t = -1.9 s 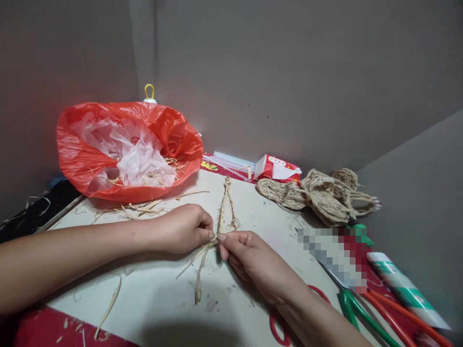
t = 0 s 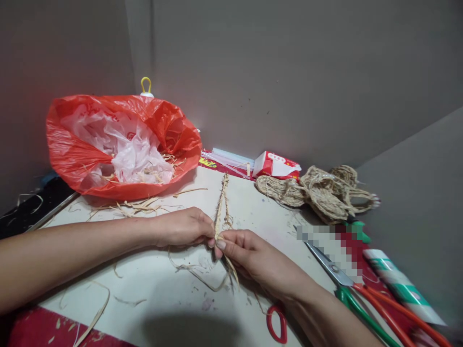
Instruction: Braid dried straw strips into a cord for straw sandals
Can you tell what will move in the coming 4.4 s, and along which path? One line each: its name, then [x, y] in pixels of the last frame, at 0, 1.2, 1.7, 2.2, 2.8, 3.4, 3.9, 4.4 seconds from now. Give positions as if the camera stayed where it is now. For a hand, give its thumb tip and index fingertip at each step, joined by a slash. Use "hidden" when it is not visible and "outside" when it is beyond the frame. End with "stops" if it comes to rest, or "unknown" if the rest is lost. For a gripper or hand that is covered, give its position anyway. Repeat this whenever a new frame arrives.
left hand: [217, 237]/[211, 248] [219, 242]/[211, 252] [233, 239]/[211, 246] [229, 241]/[216, 251] [230, 246]/[215, 251] [209, 257]/[204, 262] [210, 282]/[199, 290] [217, 238]/[215, 251]
right hand: [214, 240]/[218, 259] [219, 247]/[226, 270] [216, 258]/[214, 270] unknown

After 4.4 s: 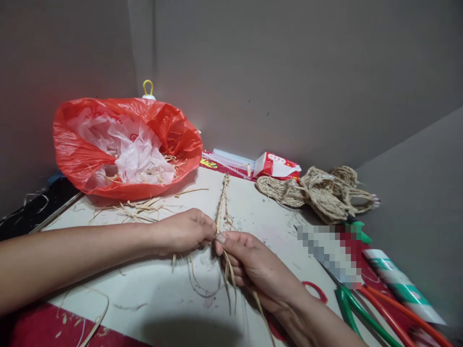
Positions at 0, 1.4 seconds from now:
left hand: [218, 236]/[216, 249] [173, 144]/[173, 150]

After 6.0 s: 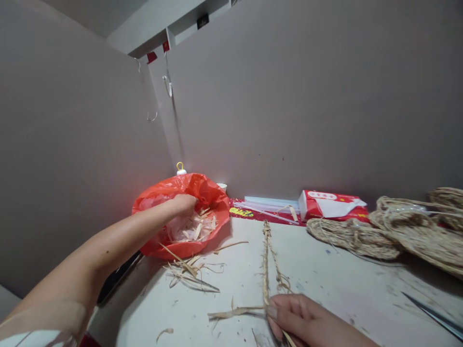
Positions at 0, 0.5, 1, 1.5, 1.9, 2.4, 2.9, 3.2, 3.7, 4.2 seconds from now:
braided straw cord: hidden hidden hidden [264, 286] [263, 286] [264, 280] [264, 277] stops
wide dried straw strip: hidden hidden [184, 193] [146, 265] [145, 257] stops
thin dried straw strip: hidden hidden hidden hidden hidden hidden [190, 213] [175, 257] outside outside

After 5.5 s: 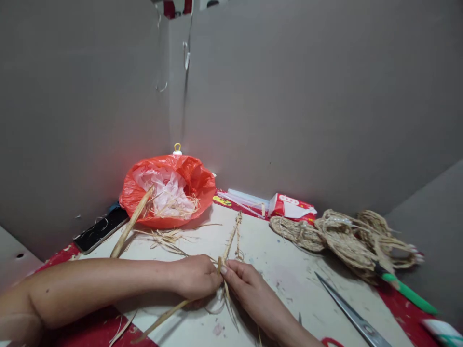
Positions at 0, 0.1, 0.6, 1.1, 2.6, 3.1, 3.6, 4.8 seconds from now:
thin dried straw strip: [177, 308] [185, 311] [226, 296] [214, 310] [151, 192] [146, 260] [178, 240] [178, 240]
left hand: [225, 280]/[208, 297] [221, 283]/[210, 293] [226, 275]/[216, 288] [224, 270]/[220, 275] [150, 189]/[146, 181] [165, 221]/[163, 219] [232, 256]/[221, 258] [216, 272]/[215, 270]

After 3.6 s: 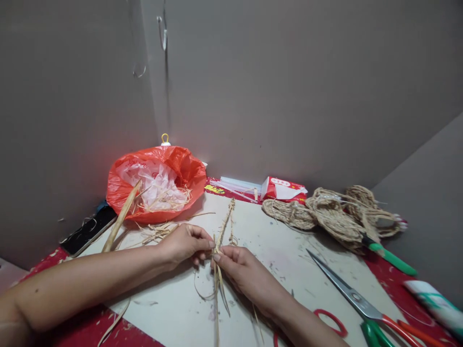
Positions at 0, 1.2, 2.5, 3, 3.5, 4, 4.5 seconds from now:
left hand: [222, 244]/[213, 246] [208, 260]/[207, 259] [219, 260]/[214, 259] [217, 258]/[215, 247] [221, 258]/[224, 260] [217, 264]/[219, 257] [220, 260]/[219, 268]
right hand: [210, 253]/[217, 270] [215, 249]/[217, 265] [216, 252]/[221, 272] [215, 247]/[230, 268] [213, 247]/[225, 274] [213, 249]/[221, 267] [215, 253]/[222, 270]

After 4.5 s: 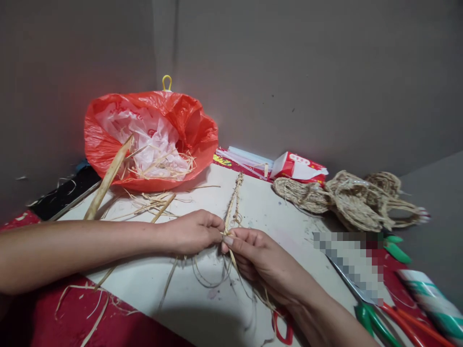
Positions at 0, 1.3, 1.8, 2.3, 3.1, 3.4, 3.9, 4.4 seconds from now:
left hand: [227, 242]/[224, 250] [220, 242]/[218, 255] [230, 242]/[222, 254] [239, 233]/[223, 244] [218, 238]/[209, 250] [214, 253]/[208, 256] [210, 272]/[203, 275] [218, 240]/[221, 256]
right hand: [222, 235]/[227, 252] [220, 242]/[219, 263] [227, 262]/[221, 262] [267, 238]/[259, 256] [220, 233]/[233, 259] [218, 233]/[233, 260] [218, 236]/[220, 253] [219, 238]/[224, 256]

